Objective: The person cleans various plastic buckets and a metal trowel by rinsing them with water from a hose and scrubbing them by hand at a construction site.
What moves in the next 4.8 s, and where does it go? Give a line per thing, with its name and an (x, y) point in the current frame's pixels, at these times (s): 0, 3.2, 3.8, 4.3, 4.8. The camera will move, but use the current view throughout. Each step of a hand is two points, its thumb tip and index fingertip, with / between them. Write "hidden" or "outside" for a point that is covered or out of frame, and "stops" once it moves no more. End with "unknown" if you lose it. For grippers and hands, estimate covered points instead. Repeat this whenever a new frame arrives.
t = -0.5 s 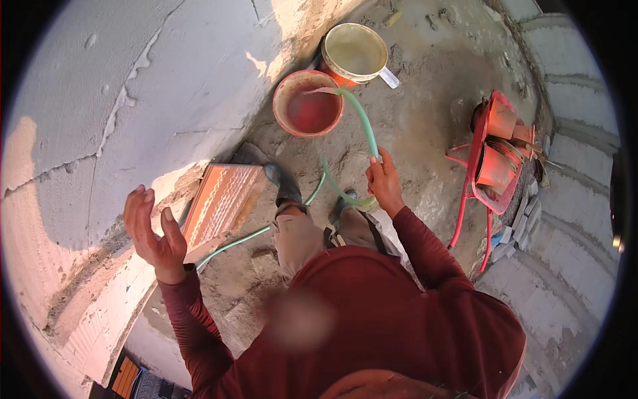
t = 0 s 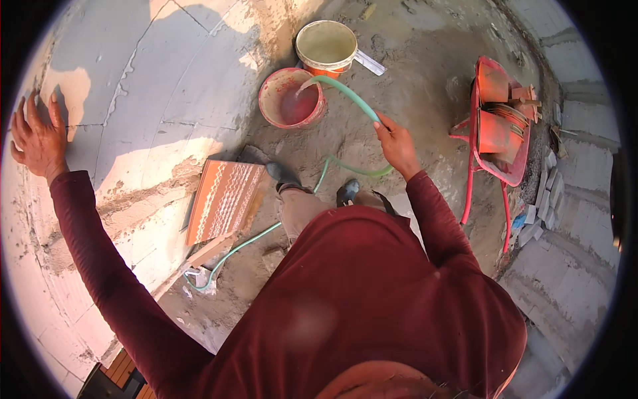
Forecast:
green garden hose: (361, 103) (354, 112) (342, 109) (343, 114) (340, 120)
right hand: (377, 124)/(375, 116) (370, 131)/(369, 121) (359, 125)/(358, 115) (365, 134)/(364, 124) (356, 143)/(358, 134)

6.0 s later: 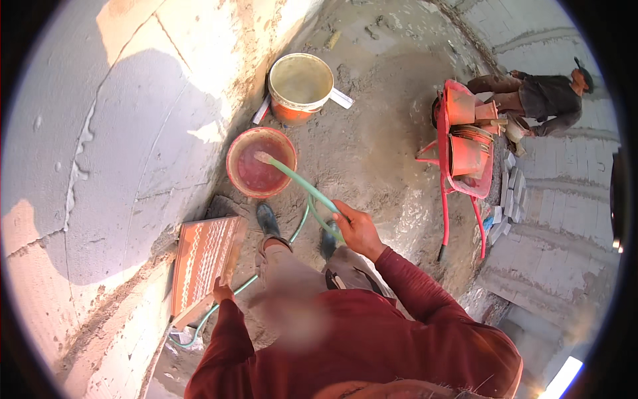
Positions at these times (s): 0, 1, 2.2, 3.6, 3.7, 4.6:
green garden hose: (311, 190) (372, 201) (358, 191) (342, 199) stops
right hand: (337, 218)/(335, 205) (380, 214)/(372, 198) (370, 210)/(365, 196) (362, 217)/(355, 203) stops

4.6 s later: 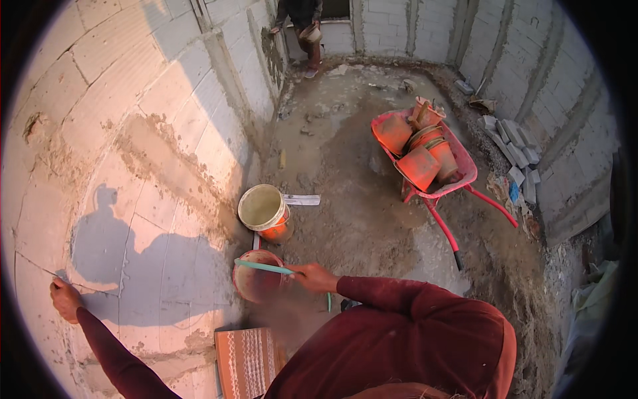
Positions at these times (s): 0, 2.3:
green garden hose: (271, 268) (294, 267)
right hand: (295, 276)/(288, 267) (312, 271)/(308, 264)

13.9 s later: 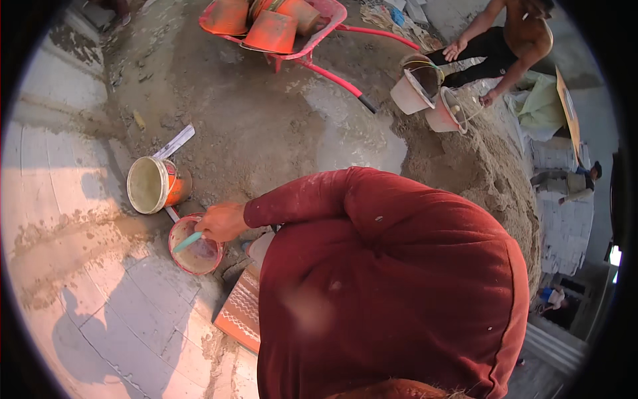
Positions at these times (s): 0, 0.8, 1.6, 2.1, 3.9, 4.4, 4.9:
green garden hose: (189, 240) (190, 249) (207, 283) (190, 245) (148, 141) (161, 143) (169, 139)
orange bucket with yellow handle: hidden (349, 108) (349, 108) (349, 108) (373, 114) (362, 111) (310, 110)
cement-caked bucket with trowel: hidden (396, 115) (396, 115) (396, 115) (396, 115) (389, 119) (318, 113)
right hand: (208, 236)/(209, 234) (207, 256)/(207, 246) (297, 266)/(301, 271) (267, 250)/(270, 251) (390, 125)/(413, 125) (380, 119)/(386, 120) (327, 101)/(329, 96)

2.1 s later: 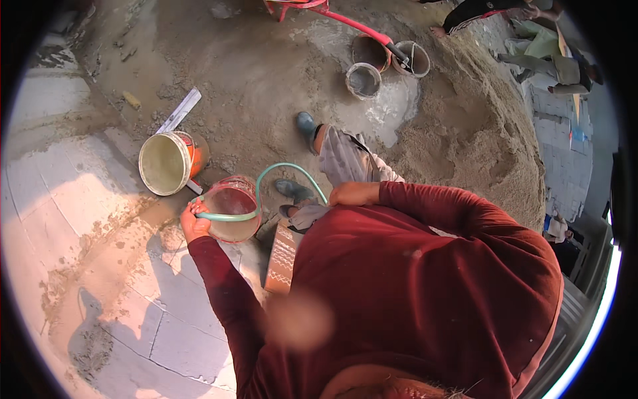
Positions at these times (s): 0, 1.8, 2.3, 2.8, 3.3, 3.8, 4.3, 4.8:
green garden hose: (234, 217) (152, 120) (168, 118) (177, 112) (173, 100) (196, 64) (219, 62) (208, 86)
orange bucket with yellow handle: (371, 53) (386, 57) (373, 55) (324, 57) (239, 34) (189, 33) (215, 9) (202, 17)
cement-caked bucket with trowel: (411, 59) (411, 59) (404, 62) (336, 60) (269, 39) (241, 40) stops
left hand: (189, 200)/(196, 197) (148, 85)/(148, 86) (167, 94)/(167, 95) (179, 102)/(180, 102) (175, 99)/(176, 97) (201, 59)/(202, 58) (221, 66)/(222, 66) (214, 90)/(211, 89)
right hand: (332, 206)/(331, 206) (403, 67)/(426, 67) (393, 62)/(399, 62) (343, 47)/(344, 43) (255, 24)/(261, 22) (185, 44)/(188, 48) (204, 41)/(206, 45) (202, 6)/(196, 0)

